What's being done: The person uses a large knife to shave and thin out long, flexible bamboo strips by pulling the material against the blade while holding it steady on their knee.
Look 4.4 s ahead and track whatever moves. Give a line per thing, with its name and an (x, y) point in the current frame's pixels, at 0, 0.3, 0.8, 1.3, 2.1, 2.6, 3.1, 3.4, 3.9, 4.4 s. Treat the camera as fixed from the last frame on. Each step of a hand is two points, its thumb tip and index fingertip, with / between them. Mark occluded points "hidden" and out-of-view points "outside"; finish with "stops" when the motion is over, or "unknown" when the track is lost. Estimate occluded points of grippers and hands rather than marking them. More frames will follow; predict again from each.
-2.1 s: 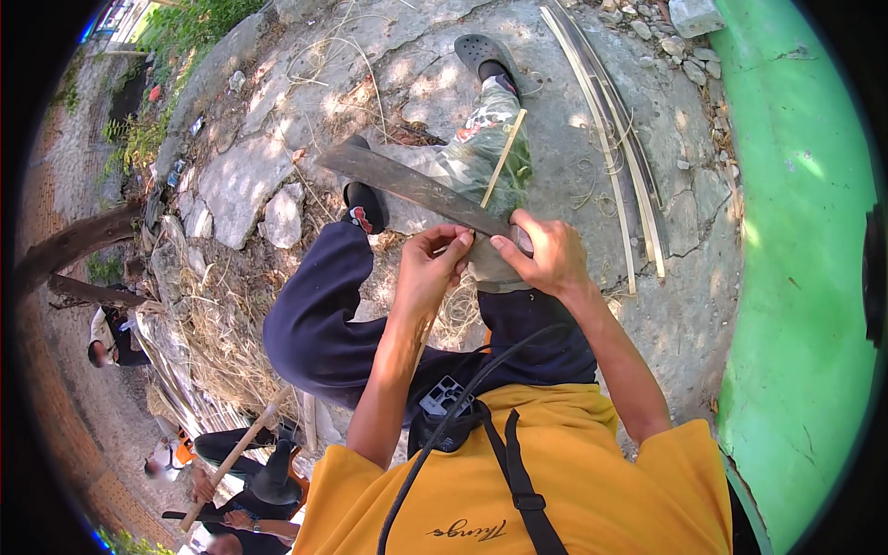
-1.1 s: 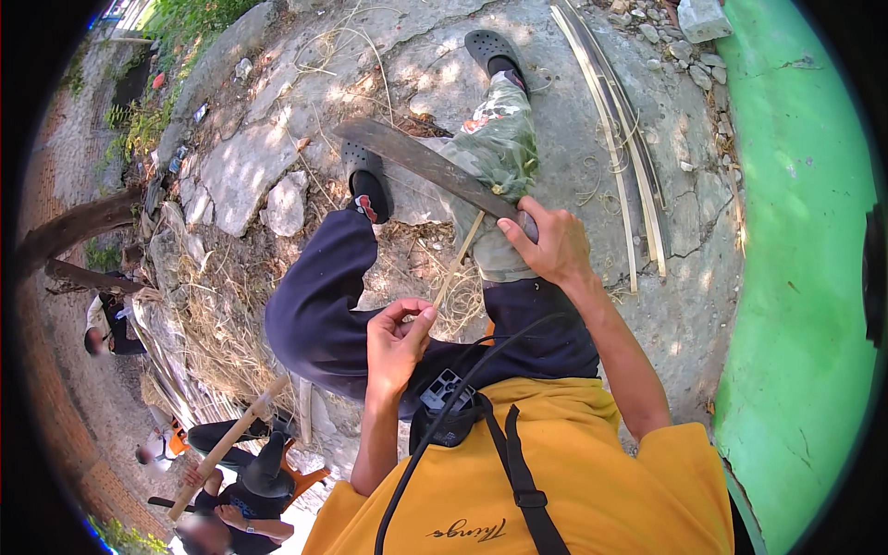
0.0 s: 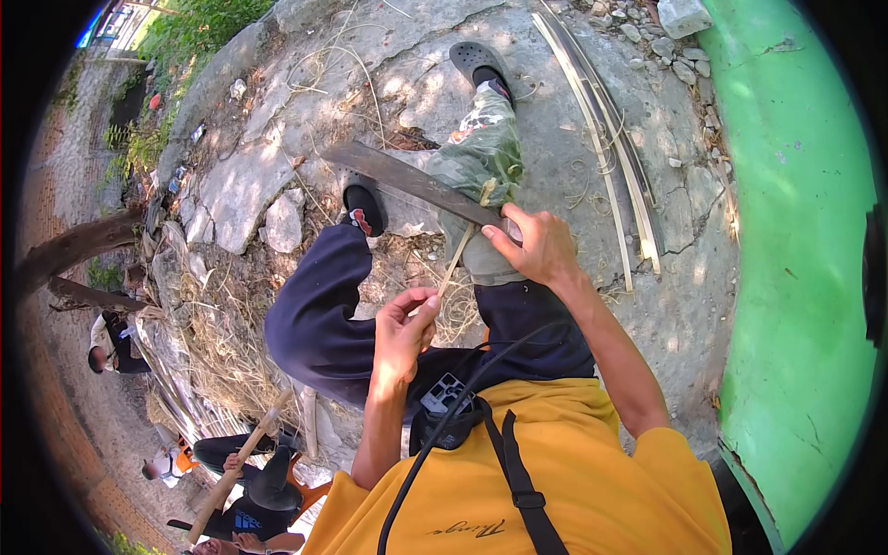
large machete knife: (420, 185) (425, 189) (539, 150) (564, 222) hidden hidden hidden hidden hidden hidden
thin flexible bamboo strip: (438, 296) (414, 351) (347, 288) (355, 177) (418, 179) (390, 193) (428, 140) (511, 105) outside outside
left hand: (436, 296)/(438, 290) (412, 348)/(412, 342) (340, 293)/(339, 284) (363, 176)/(363, 167) (395, 177)/(400, 170) (425, 175)/(427, 166) (332, 170)/(317, 157) (260, 177)/(247, 182) (321, 104)/(321, 107) (326, 112)/(329, 100)
right hand: (484, 229)/(504, 217) (484, 230)/(503, 215) (551, 206)/(544, 216) (559, 249)/(571, 255) (595, 190)/(613, 164) (616, 172)/(623, 175) (756, 187)/(754, 191) (795, 219)/(792, 217) (727, 172)/(725, 168) (726, 168)/(716, 157)

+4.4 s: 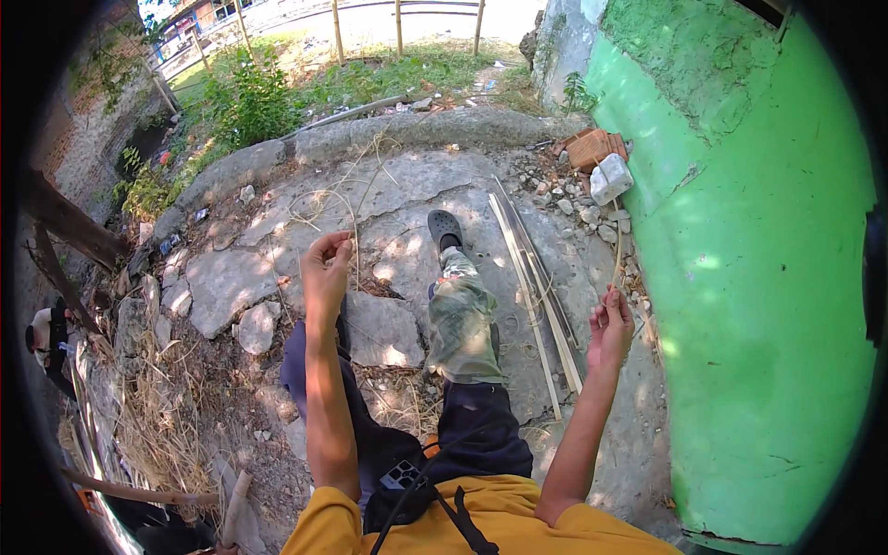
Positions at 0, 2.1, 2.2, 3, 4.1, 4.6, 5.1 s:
large machete knife: hidden hidden hidden hidden (450, 294) (456, 290) (427, 320)
thin flexible bamboo strip: (479, 114) (405, 364) (405, 363) (432, 359) (444, 356) (435, 378) (443, 359)
left hand: (347, 239)/(350, 232) (429, 351)/(425, 345) (431, 352)/(427, 346) (459, 337)/(453, 334) (461, 342)/(452, 337) (443, 369)/(441, 365) (455, 353)/(453, 347)
right hand: (615, 288)/(609, 283) (596, 307)/(591, 303) (582, 312)/(578, 309) (502, 404)/(509, 406) (494, 359)/(510, 346) (493, 355)/(508, 348) (487, 369)/(502, 354)

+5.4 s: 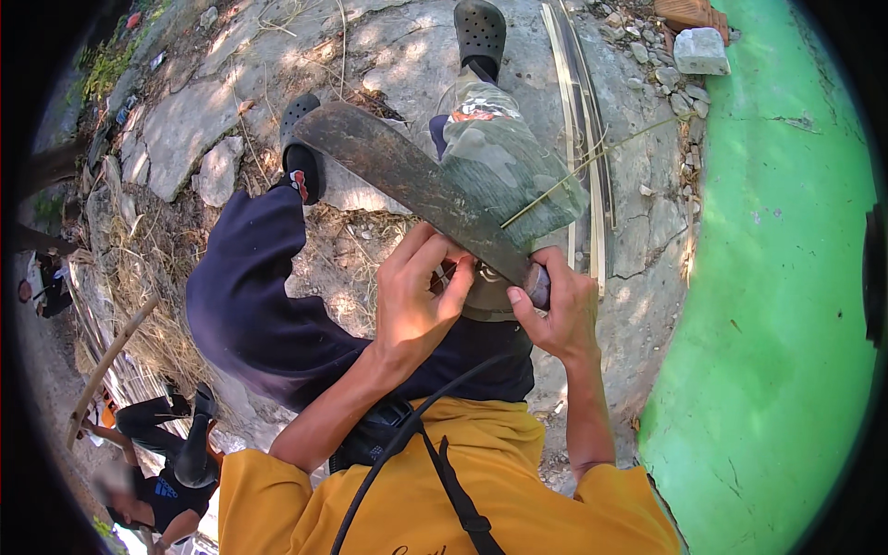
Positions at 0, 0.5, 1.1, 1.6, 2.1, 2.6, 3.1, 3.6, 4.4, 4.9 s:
large machete knife: (423, 189) (415, 199) (423, 193) (421, 195) (416, 196) (405, 213) (417, 192) (421, 186) (436, 171) (428, 185)
thin flexible bamboo strip: (447, 266) (445, 280) (453, 271) (453, 271) (445, 274) (429, 291) (443, 276) (448, 267) (445, 285) (457, 265)
left hand: (464, 260)/(460, 252) (471, 261)/(464, 250) (473, 257)/(468, 248) (475, 251)/(467, 239) (458, 264)/(445, 262) (438, 286)/(427, 289) (468, 254)/(460, 249) (469, 248)/(454, 257) (461, 271)/(445, 283) (481, 249)/(465, 250)
right hand: (504, 284)/(533, 260) (495, 279)/(527, 255) (499, 276)/(531, 256) (495, 271)/(529, 254) (485, 271)/(523, 260) (474, 279)/(510, 263) (483, 273)/(518, 263) (483, 268)/(515, 259) (492, 260)/(522, 249) (492, 272)/(519, 257)

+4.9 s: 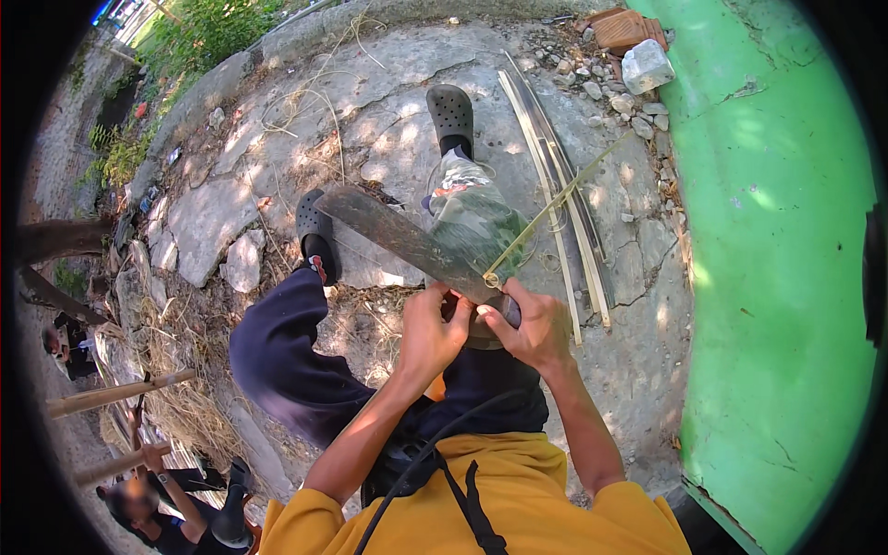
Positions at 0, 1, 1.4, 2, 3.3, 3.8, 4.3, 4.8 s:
large machete knife: (419, 247) (428, 240) (417, 252) (420, 242) (440, 227) (447, 225) (562, 219) (551, 268)
thin flexible bamboo strip: (452, 308) (428, 343) (440, 320) (437, 329) (405, 363) (399, 367) (336, 404) (316, 317)
left hand: (469, 291)/(457, 295) (431, 341)/(419, 354) (461, 293)/(451, 300) (457, 308)/(447, 315) (431, 340)/(419, 346) (421, 348)/(408, 355) (335, 406)/(326, 411) (319, 316)/(309, 322)
right hand: (480, 308)/(505, 294) (484, 298)/(506, 286) (480, 305)/(502, 291) (480, 302)/(504, 291) (492, 291)/(516, 288) (492, 289)/(518, 290) (543, 291)/(535, 297) (539, 300)/(550, 305)

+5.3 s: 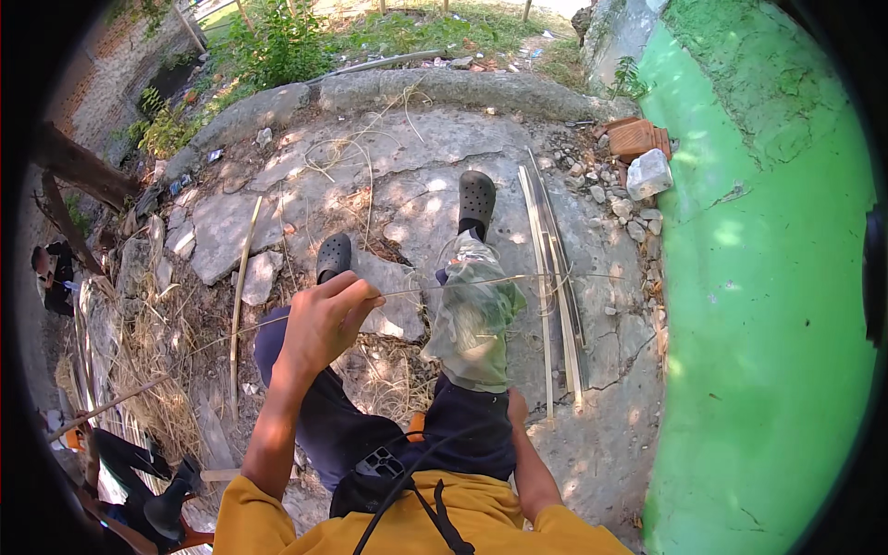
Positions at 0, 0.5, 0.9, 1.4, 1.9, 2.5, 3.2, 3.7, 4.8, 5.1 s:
thin flexible bamboo strip: (386, 294) (403, 275) (393, 284) (399, 291) (399, 272) (432, 268) (466, 309) (440, 369) (443, 198) (417, 314)
left hand: (374, 297)/(371, 295) (391, 277)/(386, 274) (387, 285)/(380, 283) (396, 291)/(391, 286) (401, 274)/(390, 271) (254, 263)/(242, 260) (240, 274)/(244, 274) (268, 286)/(275, 280) (286, 312)/(293, 317) (226, 319)/(223, 307)
right hand: (498, 393)/(510, 389) (515, 328)/(522, 313) (541, 338)/(544, 331) (591, 299)/(602, 277) (570, 306)/(571, 308) (634, 332)/(635, 331) (633, 413)/(656, 399) (591, 460)/(619, 461) (623, 304)/(624, 313) (582, 337)/(596, 347)

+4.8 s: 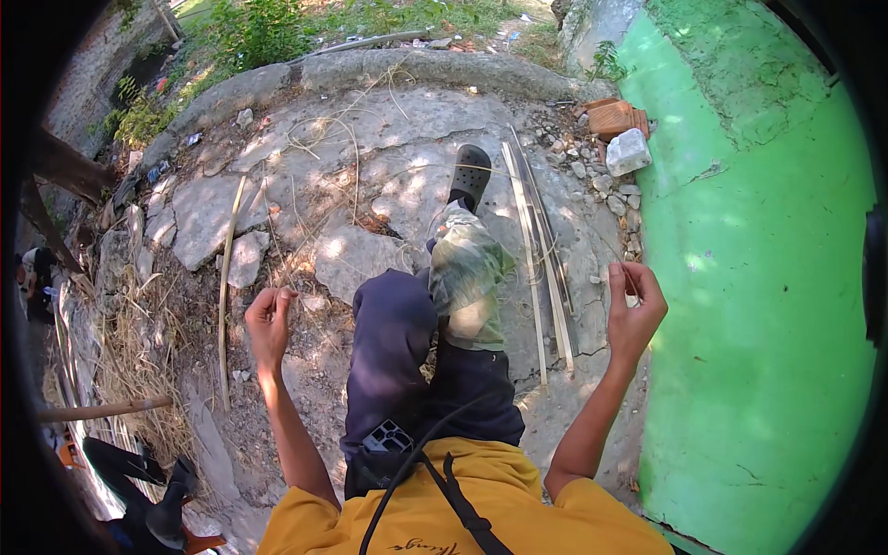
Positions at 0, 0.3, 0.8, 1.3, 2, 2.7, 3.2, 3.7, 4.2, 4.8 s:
large machete knife: hidden hidden hidden hidden hidden (533, 326) (475, 262) (433, 274) (427, 276) (431, 265)
thin flexible bamboo strip: (451, 164) (431, 273) (434, 348) (424, 323) (443, 282) (432, 308) (454, 312) (431, 329) (436, 323) (429, 332)
left hand: (284, 287)/(290, 292) (223, 297)/(218, 286) (439, 363)/(436, 322) (430, 323)/(430, 323) (435, 286)/(432, 278) (451, 294)/(439, 297) (475, 298)/(462, 305) (446, 321)/(439, 325) (456, 312)/(448, 316) (444, 317)/(438, 331)
right hand: (618, 258)/(620, 268) (588, 286)/(600, 296) (552, 329)/(586, 333) (596, 274)/(606, 263) (502, 370)/(506, 369) (534, 350)/(529, 355) (514, 322)/(525, 308) (482, 323)/(503, 305) (473, 321)/(499, 303) (474, 317)/(500, 300)

